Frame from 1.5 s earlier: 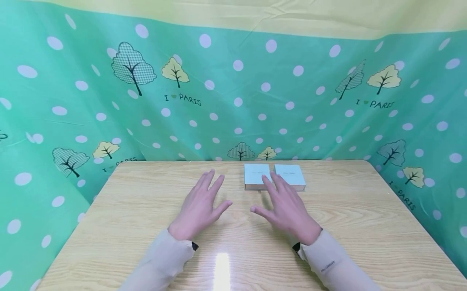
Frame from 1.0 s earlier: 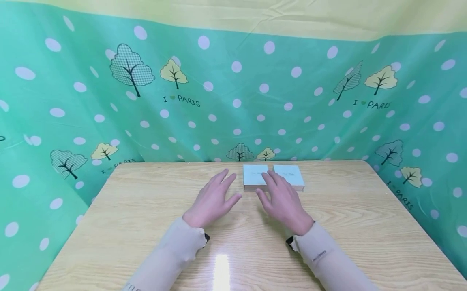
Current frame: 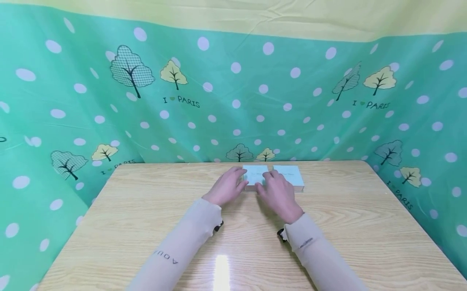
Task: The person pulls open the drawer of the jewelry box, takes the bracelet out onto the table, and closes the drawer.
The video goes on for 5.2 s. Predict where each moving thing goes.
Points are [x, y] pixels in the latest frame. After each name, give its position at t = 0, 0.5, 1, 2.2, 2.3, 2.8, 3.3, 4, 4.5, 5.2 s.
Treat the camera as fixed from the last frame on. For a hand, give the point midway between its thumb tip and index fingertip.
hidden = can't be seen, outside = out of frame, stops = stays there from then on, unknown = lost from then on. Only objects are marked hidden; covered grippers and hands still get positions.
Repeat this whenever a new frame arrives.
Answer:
right hand: [258, 181] [257, 182] [258, 186] [256, 191] [256, 191] [255, 191] [254, 191] stops

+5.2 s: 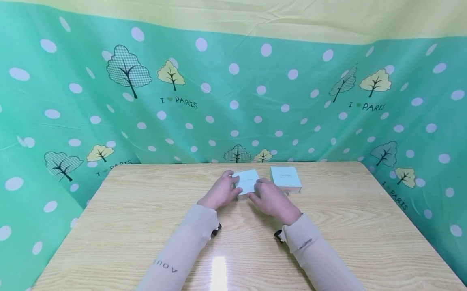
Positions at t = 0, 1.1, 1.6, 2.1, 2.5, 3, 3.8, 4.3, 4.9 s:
light blue jewelry box: [247, 183] [244, 184] [243, 185] [243, 185] [241, 186] [239, 187] stops
right hand: [249, 193] [246, 195] [245, 196] [245, 196] [244, 197] [241, 199] [241, 200] stops

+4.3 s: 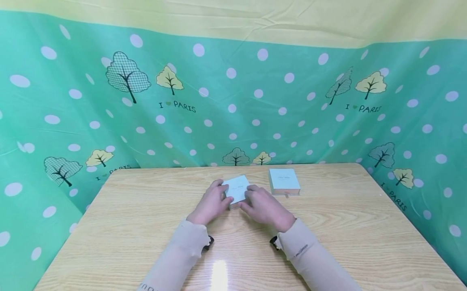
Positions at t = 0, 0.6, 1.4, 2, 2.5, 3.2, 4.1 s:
light blue jewelry box: [237, 190] [235, 191] [232, 193] [229, 193] stops
left hand: [227, 193] [225, 194] [221, 196] [219, 197] [216, 192] stops

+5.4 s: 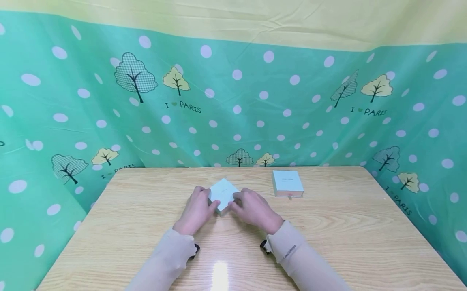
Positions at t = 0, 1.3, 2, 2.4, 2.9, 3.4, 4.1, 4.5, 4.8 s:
light blue jewelry box: [224, 196] [216, 196] [213, 196] [211, 196] [210, 196] [207, 196] stops
left hand: [211, 197] [204, 202] [200, 205] [199, 206] [197, 207] [193, 206] [190, 206] stops
right hand: [228, 203] [220, 205] [218, 206] [216, 205] [213, 203] [210, 202] stops

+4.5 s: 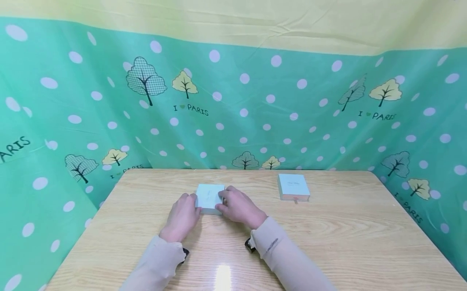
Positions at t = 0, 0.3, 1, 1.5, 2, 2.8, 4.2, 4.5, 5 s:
right hand: [214, 202] [214, 202] [219, 193] [223, 197] [221, 199] [224, 200] stops

